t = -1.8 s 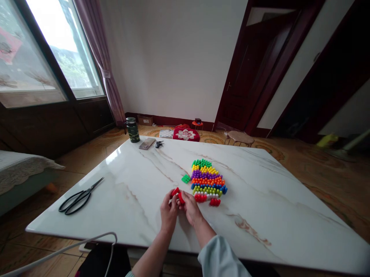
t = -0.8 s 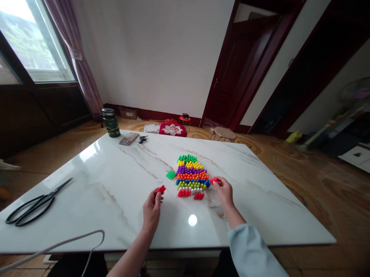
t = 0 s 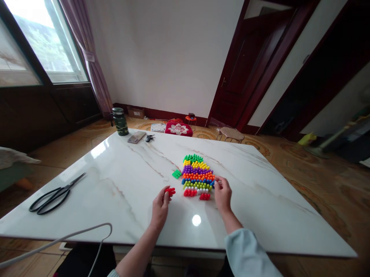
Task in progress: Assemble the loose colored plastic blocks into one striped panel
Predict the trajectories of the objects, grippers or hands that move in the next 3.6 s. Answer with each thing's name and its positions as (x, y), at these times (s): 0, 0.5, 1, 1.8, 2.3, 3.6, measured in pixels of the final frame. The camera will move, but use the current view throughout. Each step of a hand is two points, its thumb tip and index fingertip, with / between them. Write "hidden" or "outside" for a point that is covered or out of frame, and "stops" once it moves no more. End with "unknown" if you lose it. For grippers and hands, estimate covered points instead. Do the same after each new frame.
red plastic block: (170, 192) (179, 197) (200, 206) (211, 195) stops
green plastic block: (177, 174) (177, 174) (177, 174) (177, 174) (178, 173) (179, 204)
left hand: (169, 192)/(170, 187) (175, 197)/(178, 194) (179, 202)/(181, 204) (177, 200)/(180, 202) (175, 184)/(178, 172) (174, 196)/(176, 194)
right hand: (216, 182)/(215, 177) (178, 197)/(179, 196) (201, 205)/(199, 203) (216, 196)/(216, 189) (193, 215)/(190, 214) (182, 205)/(180, 201)

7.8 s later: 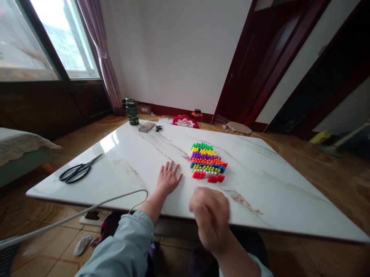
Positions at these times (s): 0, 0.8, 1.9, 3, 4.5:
right hand: (190, 218)/(189, 213) (190, 187)/(191, 191) (190, 187)/(191, 190) (217, 128)/(212, 136) (217, 152)/(211, 170)

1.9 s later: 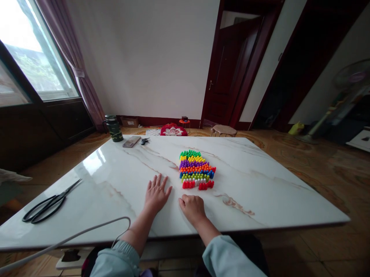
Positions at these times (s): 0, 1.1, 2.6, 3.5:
right hand: (181, 199)/(183, 202) (200, 134)/(197, 143) (202, 159)/(199, 178) (196, 147)/(192, 162)

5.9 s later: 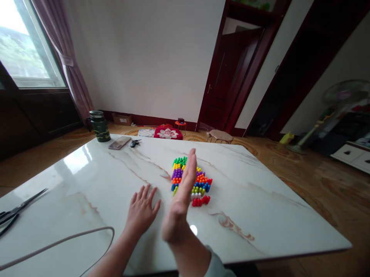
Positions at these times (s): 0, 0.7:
right hand: (183, 200)/(197, 161) (205, 177)/(204, 172)

